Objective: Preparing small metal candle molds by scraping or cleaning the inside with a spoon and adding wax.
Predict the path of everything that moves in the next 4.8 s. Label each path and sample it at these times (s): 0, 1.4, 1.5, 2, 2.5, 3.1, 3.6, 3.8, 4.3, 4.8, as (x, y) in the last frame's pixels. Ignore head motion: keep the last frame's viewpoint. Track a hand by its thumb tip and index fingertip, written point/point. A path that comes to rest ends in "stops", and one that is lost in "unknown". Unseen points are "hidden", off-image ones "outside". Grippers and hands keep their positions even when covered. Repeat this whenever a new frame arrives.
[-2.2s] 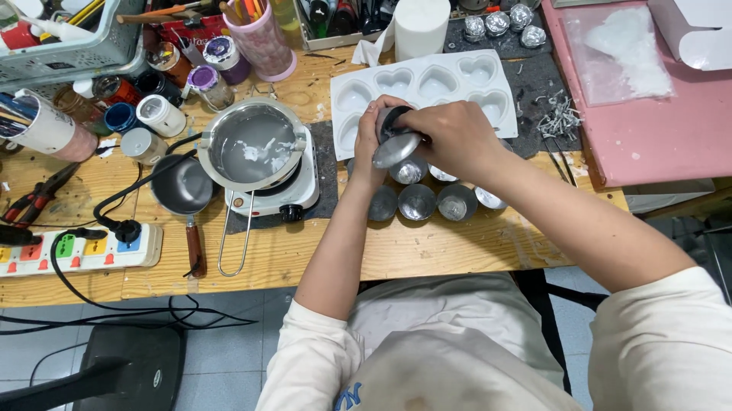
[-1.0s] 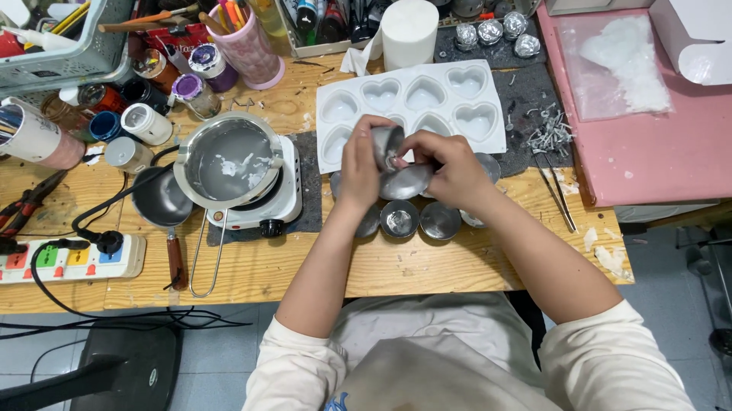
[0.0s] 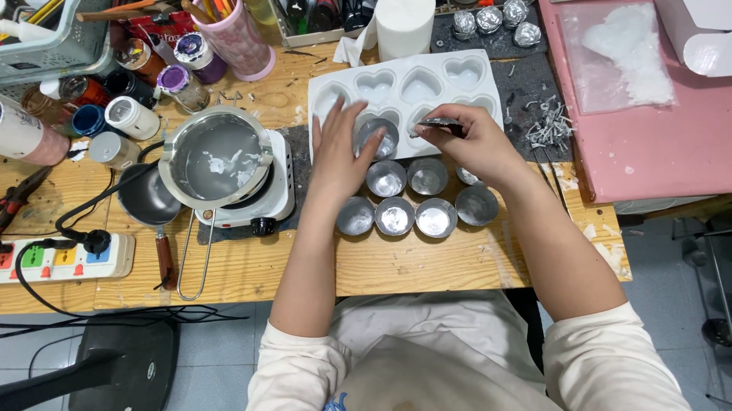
metal spoon: (444, 124) (505, 116) stops
small metal wick tab: (417, 129) (410, 129) (410, 132) (408, 137) (412, 138) (409, 139) (410, 143) (407, 140) (407, 142) (415, 146)
left hand: (381, 135)/(362, 103) (398, 140)/(396, 135) (398, 142)/(395, 137) (399, 140)/(399, 134) (411, 150)/(412, 130) (402, 139)/(405, 139) (406, 144)/(407, 142) (406, 142)/(404, 136) (409, 152)/(408, 137) (412, 154)/(413, 137)
right hand: (421, 134)/(418, 131) (407, 154)/(416, 128) (409, 151)/(416, 130) (418, 148)/(419, 135) (430, 139)/(421, 135) (418, 148)/(419, 139) (419, 145)/(425, 138) (430, 136)/(434, 130) (544, 104)/(545, 97) (424, 155)/(424, 140)

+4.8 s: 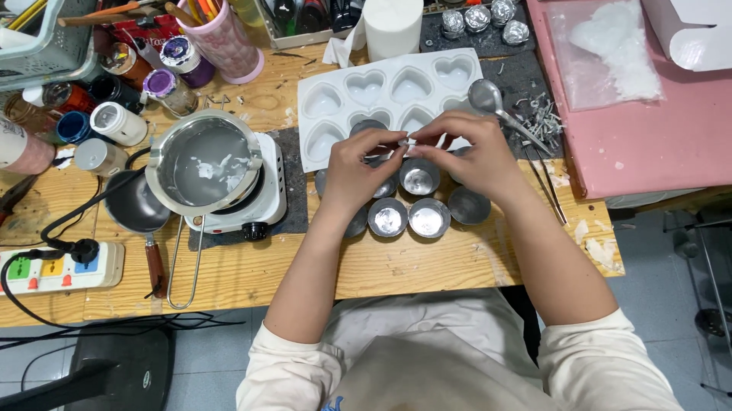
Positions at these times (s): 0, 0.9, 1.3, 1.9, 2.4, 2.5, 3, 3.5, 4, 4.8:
small round metal candle cup: (368, 131) (368, 131) (368, 145) (358, 126) (339, 118) (346, 123) (335, 133) (339, 138) stops
metal spoon: (500, 111) (500, 111) (495, 105) (476, 79) (413, 116) (407, 113) (356, 126) (350, 126) (352, 127) (353, 135)
left hand: (405, 151)/(405, 133) (376, 127)/(378, 115) (391, 176)/(358, 115) (383, 153)/(362, 96) (377, 141)/(348, 91) (382, 146)/(352, 89) (319, 121)/(350, 102) (316, 113)/(344, 112) (322, 107)/(349, 111) (325, 107)/(357, 113)
right hand: (417, 152)/(416, 136) (532, 96)/(541, 94) (489, 129)/(510, 113) (483, 95)/(507, 66) (433, 125)/(432, 115) (431, 111)/(429, 107) (397, 120)/(394, 115) (386, 126)/(386, 122) (382, 133)/(382, 130) (368, 133)/(390, 140)

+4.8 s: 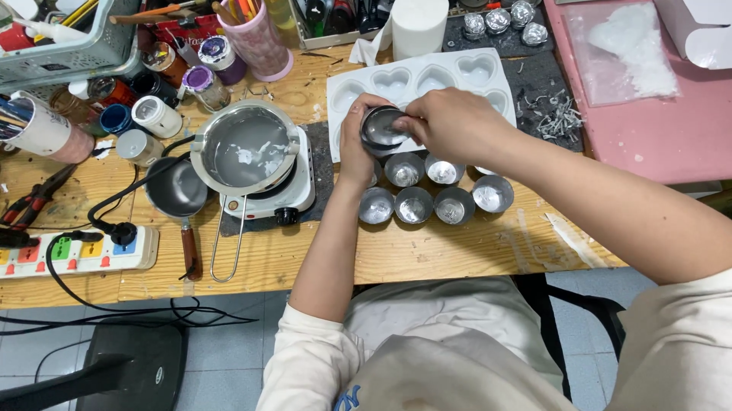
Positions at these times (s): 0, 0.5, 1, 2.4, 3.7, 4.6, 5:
small round metal candle cup: (383, 128) (382, 134) (385, 135) (393, 130) (393, 130) (402, 103) (408, 104)
metal spoon: (389, 127) (393, 124) (392, 127) (407, 131) (404, 123) (261, 117) (263, 118)
left hand: (356, 104)/(386, 111) (357, 104)/(390, 111) (354, 110)/(389, 112) (366, 105)/(394, 111) (365, 111)/(391, 111) (387, 118)/(391, 114) (394, 121)/(395, 109)
right hand: (398, 128)/(418, 136) (428, 138)/(428, 132) (422, 136)/(423, 132) (409, 141)/(431, 150) (396, 137)/(419, 142) (269, 132)/(279, 111) (268, 136)/(289, 115)

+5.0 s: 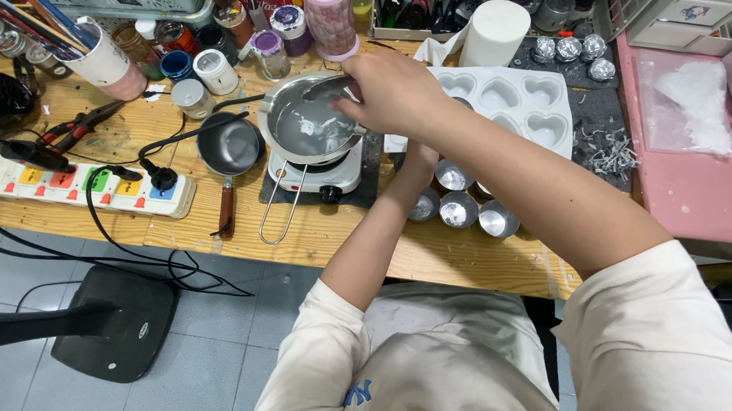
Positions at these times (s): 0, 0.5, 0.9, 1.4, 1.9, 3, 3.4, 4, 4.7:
small round metal candle cup: (460, 107) (440, 114) (436, 106) (432, 118) (440, 126) (443, 118) (436, 124) (444, 140) (450, 137)
metal spoon: (331, 87) (473, 85) (443, 96) (440, 115) (452, 118) (454, 111) (443, 119) (451, 131) (460, 131)
left hand: (442, 120)/(444, 110) (412, 96)/(441, 89) (406, 94)/(433, 81) (413, 95)/(439, 99) (424, 102)/(446, 126) (416, 98)/(441, 94) (409, 105)/(436, 102) (441, 109)/(458, 127) (439, 109)/(459, 120)
right hand: (337, 105)/(359, 89) (495, 84)/(508, 83) (476, 105)/(482, 91) (471, 111)/(476, 106) (479, 109)/(477, 108) (483, 123)/(486, 120) (473, 140)/(468, 133) (480, 160)/(479, 148) (500, 134)/(505, 130)

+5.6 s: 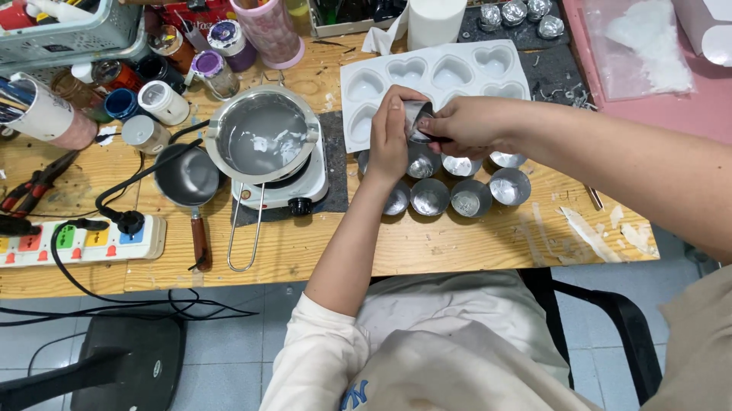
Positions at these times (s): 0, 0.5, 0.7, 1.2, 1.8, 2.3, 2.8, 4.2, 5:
small round metal candle cup: (416, 120) (395, 115) (406, 127) (408, 122) (417, 88) (438, 99) (438, 104) (441, 107) (431, 108)
metal spoon: (426, 123) (386, 100) (321, 102) (303, 82) (456, 80) (468, 87) (467, 94) (469, 96) (451, 107)
black hot plate knob: (300, 207) (300, 207) (300, 207) (300, 207) (300, 207) (300, 207) (282, 203) stops
left hand: (395, 99)/(420, 104) (371, 100)/(395, 104) (386, 100)/(400, 102) (379, 96)/(404, 103) (384, 81)/(412, 68) (393, 172)/(385, 151) (297, 204)/(277, 204) (305, 203)/(286, 205) (414, 83)/(431, 100)
right hand: (419, 124)/(438, 154) (384, 98)/(420, 131) (319, 108)/(356, 110) (304, 96)/(345, 76) (444, 101)/(463, 94) (457, 103)/(456, 108) (458, 104)/(462, 108) (462, 106)/(465, 110) (447, 119)/(442, 127)

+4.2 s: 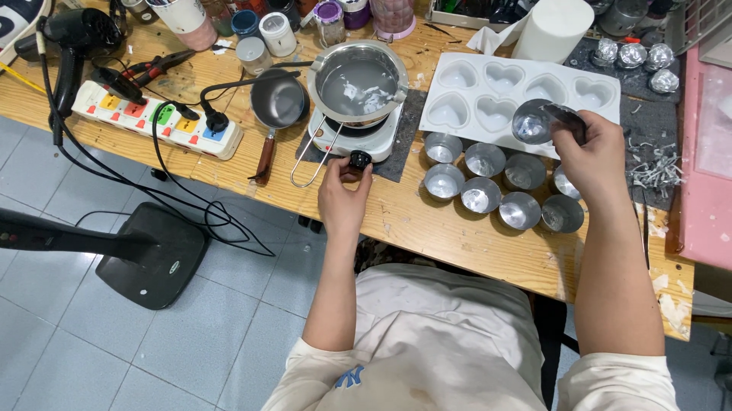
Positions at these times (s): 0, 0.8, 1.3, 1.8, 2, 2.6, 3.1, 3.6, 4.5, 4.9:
small round metal candle cup: (533, 122) (525, 119) (495, 107) (479, 95) (474, 96) (473, 112) (471, 111) (481, 102) (478, 114) (472, 116)
metal spoon: (566, 120) (545, 124) (531, 114) (489, 91) (484, 90) (480, 105) (482, 106) (495, 91) (485, 104) (479, 108)
left hand: (371, 169)/(353, 165) (519, 88)/(526, 112) (480, 84)/(503, 91) (459, 69)/(487, 73) (452, 72)/(479, 74) (466, 77)/(484, 98) (474, 84)/(491, 98) (464, 73)/(491, 86) (470, 80)/(487, 104) (473, 88)/(489, 104)
right hand: (555, 127)/(556, 132) (536, 135)/(528, 140) (542, 123)/(553, 115) (500, 91)/(513, 101) (497, 94)/(504, 99) (498, 114)/(498, 110) (498, 123)/(503, 117) (505, 88)/(524, 99) (502, 122)/(499, 114) (496, 128)/(499, 122)

